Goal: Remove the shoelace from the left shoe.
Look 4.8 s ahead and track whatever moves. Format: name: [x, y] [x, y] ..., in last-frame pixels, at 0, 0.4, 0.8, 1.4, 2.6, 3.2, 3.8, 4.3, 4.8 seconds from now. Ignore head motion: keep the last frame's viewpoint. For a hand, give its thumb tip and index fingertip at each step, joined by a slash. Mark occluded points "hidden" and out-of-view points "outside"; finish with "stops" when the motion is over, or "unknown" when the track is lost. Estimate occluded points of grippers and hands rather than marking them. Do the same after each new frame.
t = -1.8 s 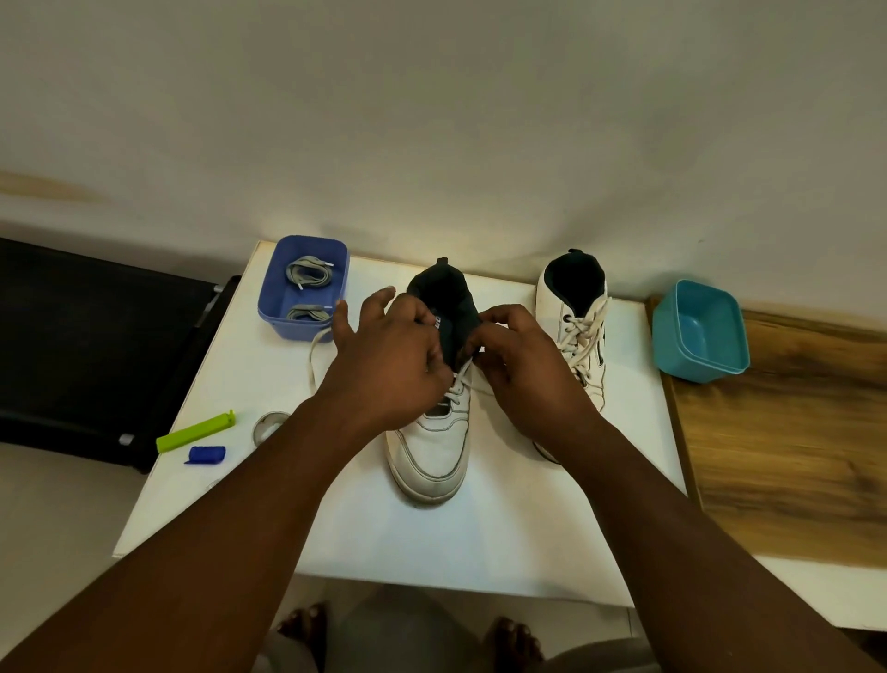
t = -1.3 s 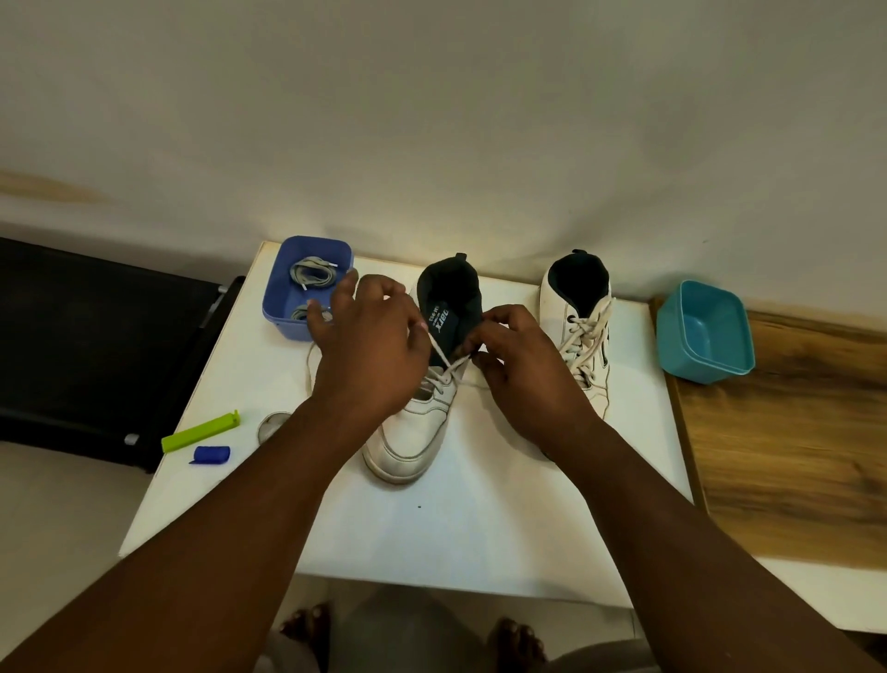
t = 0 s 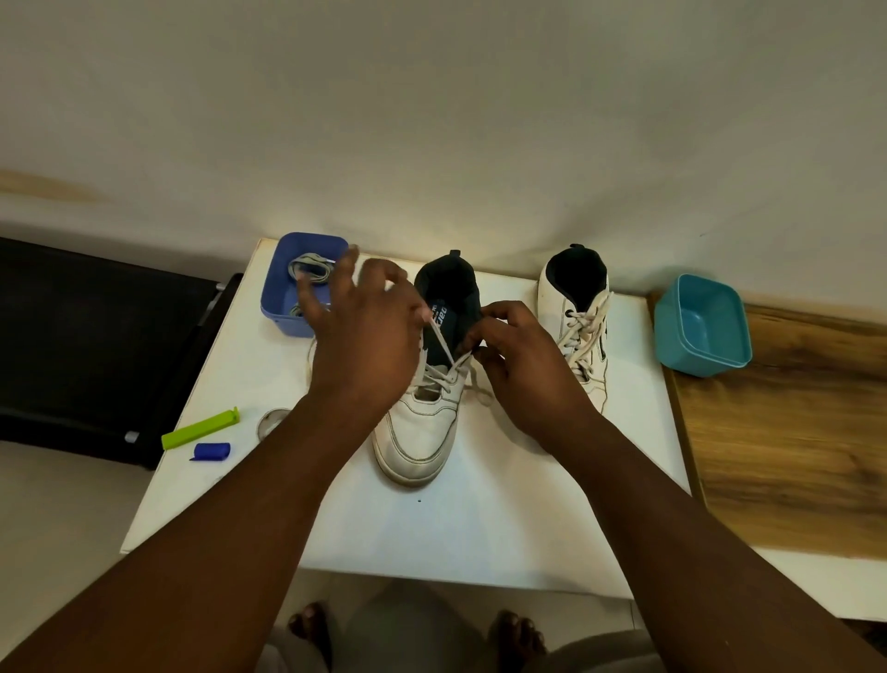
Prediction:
white sneaker: [431, 379] [433, 381] [430, 377] [429, 377] [444, 379] [448, 371] stops
white shoelace: [446, 355] [454, 369] [440, 352] [431, 345] [438, 372] [450, 357] [453, 366] [441, 367] [440, 369]
left hand: [413, 311]/[410, 300] [446, 351]/[439, 341] [383, 294]/[386, 272] [343, 280]/[340, 277] [426, 324]/[403, 318] [417, 310]/[398, 322] [429, 316]/[412, 328] stops
right hand: [487, 351]/[469, 349] [484, 352]/[469, 349] [486, 350]/[468, 346] [484, 350]/[467, 347] [457, 371]/[452, 363] [474, 345]/[468, 350] [482, 350]/[473, 351] [463, 358]/[457, 355] [456, 359]/[448, 343]

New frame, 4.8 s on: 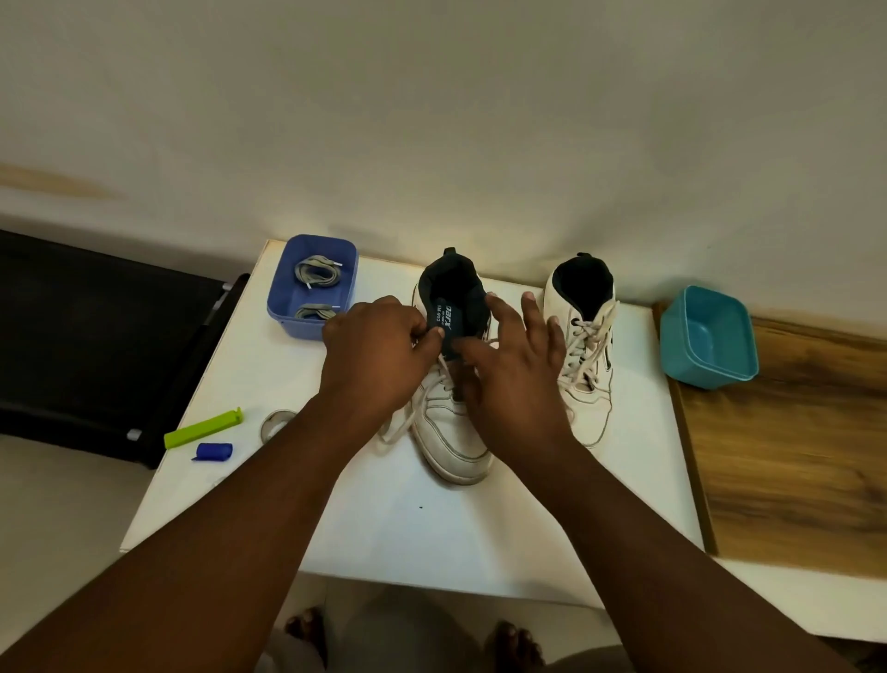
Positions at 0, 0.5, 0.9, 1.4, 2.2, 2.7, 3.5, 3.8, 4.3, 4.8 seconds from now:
white shoelace: [445, 375] [467, 361] [466, 356] [465, 357] [454, 377] [447, 375] [456, 365] [466, 358] [450, 368] [435, 376]
left hand: [438, 320]/[420, 334] [433, 317]/[417, 331] [434, 317]/[417, 334] [432, 318]/[415, 334] [450, 338]/[424, 302] [432, 336]/[420, 351] [435, 334]/[420, 352] [432, 329]/[415, 351] stops
right hand: [462, 365]/[454, 349] [517, 347]/[520, 317] [555, 333]/[550, 323] [528, 340]/[521, 334] [469, 372]/[460, 354] [469, 370]/[461, 366] [473, 366]/[464, 344] [522, 349]/[511, 339] [486, 352]/[479, 349] [453, 373]/[444, 360]

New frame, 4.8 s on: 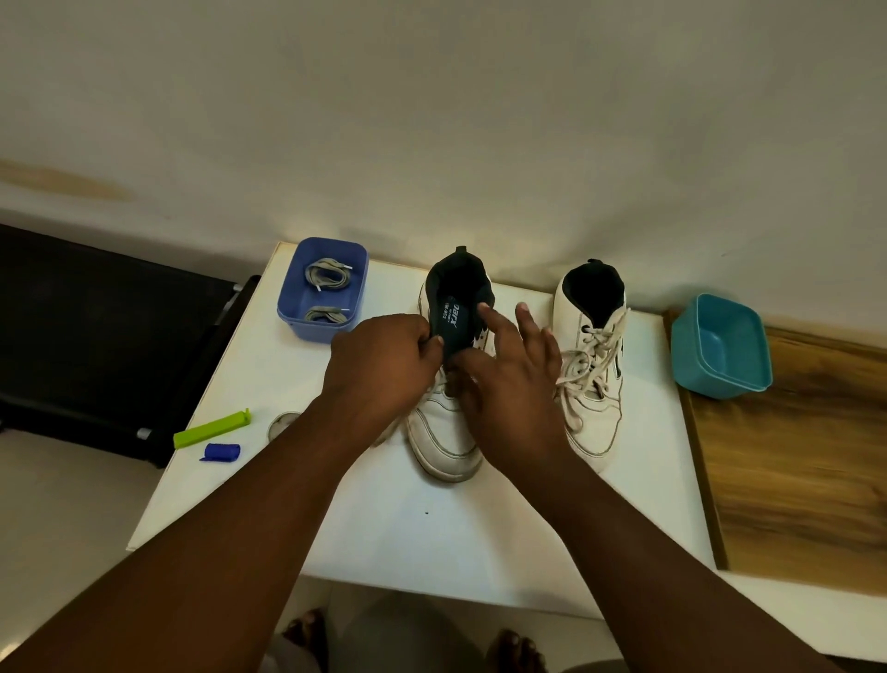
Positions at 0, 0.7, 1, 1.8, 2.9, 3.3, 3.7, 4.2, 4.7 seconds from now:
white sneaker: [448, 375] [456, 373] [452, 374] [457, 371] [460, 382] [459, 377] [469, 388] [454, 377] [450, 376]
white shoelace: [443, 380] [491, 360] [450, 374] [465, 364] [470, 375] [469, 377] [477, 379] [469, 371] [470, 374]
left hand: [439, 332]/[422, 353] [437, 332]/[421, 355] [437, 332]/[422, 354] [438, 332]/[422, 352] [456, 355]/[443, 349] [452, 364]/[446, 349] [466, 366]/[462, 353] [425, 331]/[416, 321] [407, 321]/[396, 303]
right hand: [462, 378]/[452, 365] [556, 344]/[550, 336] [469, 371]/[463, 367] [503, 353]/[496, 350] [508, 366]/[476, 330] [501, 366]/[480, 345] [507, 361]/[484, 352] [508, 358]/[486, 350] [503, 364]/[483, 353]

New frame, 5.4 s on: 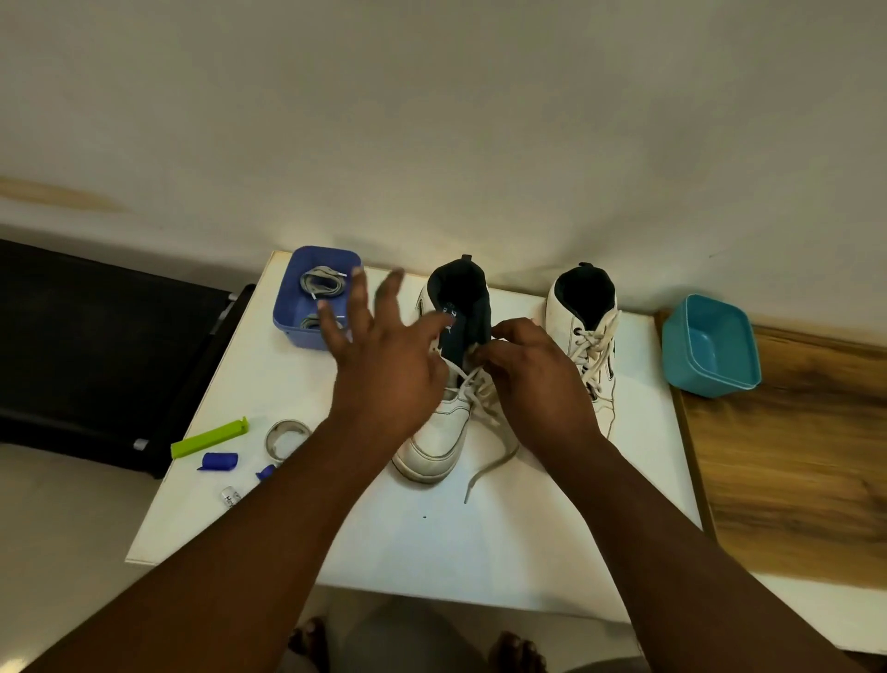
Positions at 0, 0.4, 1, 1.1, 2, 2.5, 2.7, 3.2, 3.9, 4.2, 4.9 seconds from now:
white shoelace: [471, 389] [463, 379] [461, 376] [463, 376] [471, 387] [467, 385] [464, 389] [437, 388] [445, 389] [477, 367] [475, 378]
left hand: [434, 350]/[441, 320] [374, 308]/[364, 288] [382, 306]/[372, 290] [406, 318]/[403, 296] [393, 325]/[382, 328] [451, 353]/[411, 363] [433, 348]/[411, 366] [434, 347]/[417, 371] [434, 350]/[422, 368] [443, 346]/[429, 364] [443, 349]/[431, 370]
right hand: [495, 367]/[477, 357] [492, 364]/[475, 357] [492, 363]/[473, 356] [491, 364]/[474, 356] [496, 364]/[479, 356] [465, 385]/[479, 380] [484, 387]/[488, 395] [443, 382]/[443, 391] [456, 386]/[452, 384] [514, 352]/[516, 352] [496, 374]/[489, 350]

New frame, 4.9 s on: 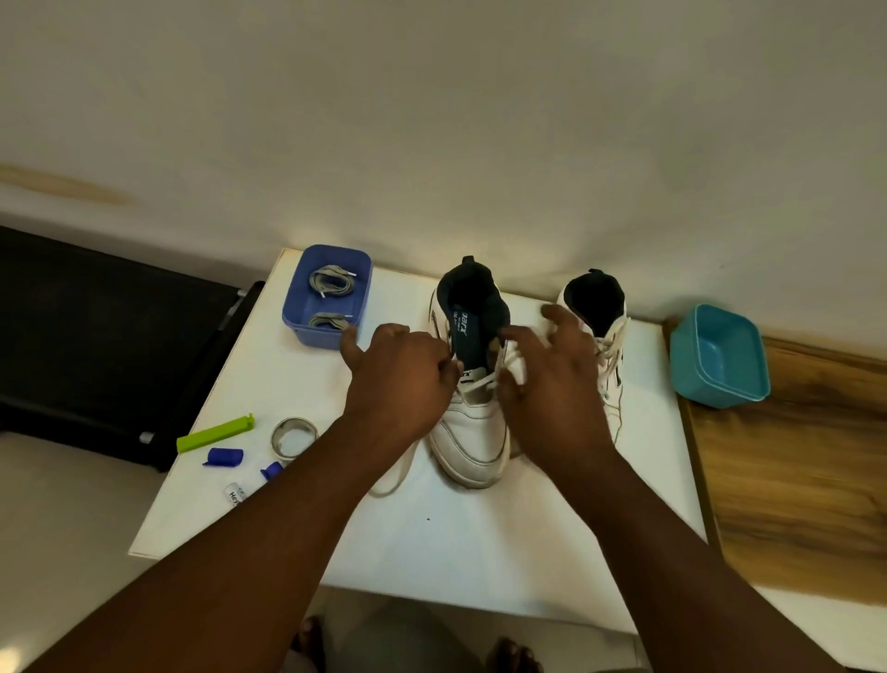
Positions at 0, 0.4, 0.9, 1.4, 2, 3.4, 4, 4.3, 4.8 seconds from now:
white shoelace: [482, 382] [506, 369] [495, 366] [462, 385] [479, 380] [532, 259] [385, 373] [464, 379] [487, 400]
left hand: [452, 351]/[438, 372] [447, 350]/[434, 362] [448, 346]/[433, 365] [443, 346]/[428, 359] [448, 346]/[433, 362] [471, 302]/[489, 311] [300, 222]/[341, 207] [453, 355]/[470, 323] [452, 330]/[424, 356]
right hand: [504, 379]/[497, 354] [577, 347]/[574, 336] [546, 356]/[536, 346] [475, 382]/[472, 378] [500, 366]/[498, 348] [534, 287]/[528, 253] [485, 368]/[490, 357] [475, 369]/[464, 341] [500, 388]/[503, 400]

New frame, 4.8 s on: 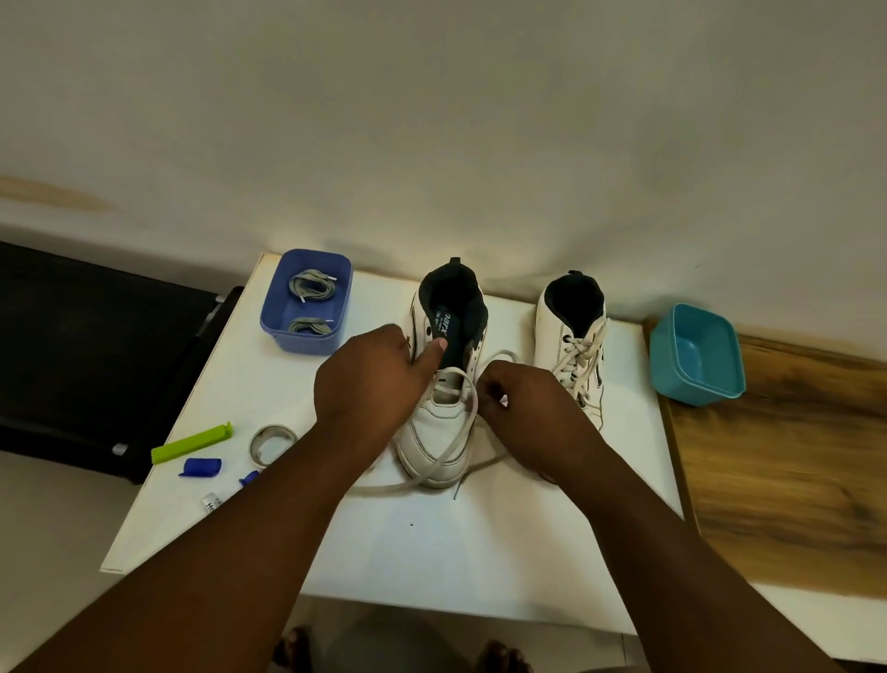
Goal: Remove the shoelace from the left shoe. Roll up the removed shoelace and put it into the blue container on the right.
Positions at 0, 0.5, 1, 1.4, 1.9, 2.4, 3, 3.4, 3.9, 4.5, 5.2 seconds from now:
white sneaker: [443, 383] [443, 379] [445, 379] [444, 375] [443, 372] [444, 371] [447, 370] [443, 374] [442, 380] [448, 413] [448, 413]
white shoelace: [468, 402] [469, 390] [486, 393] [506, 396] [502, 391] [500, 395] [485, 394] [516, 366] [514, 391] [636, 207] hidden
left hand: [432, 333]/[405, 360] [420, 328]/[410, 355] [424, 330]/[412, 353] [422, 328]/[410, 346] [422, 326]/[409, 344] [424, 326]/[410, 344] [427, 327]/[412, 344] [421, 328]/[408, 348] [422, 338]/[405, 351] [598, 181]/[612, 223] unknown
right hand: [481, 391]/[485, 402] [471, 392]/[480, 399] [499, 399]/[502, 406] [562, 349]/[558, 339] [588, 314]/[590, 314] [538, 348]/[536, 343] [516, 378]/[507, 370] [556, 341]/[566, 316] [556, 350]/[553, 350] [653, 225]/[654, 241] unknown

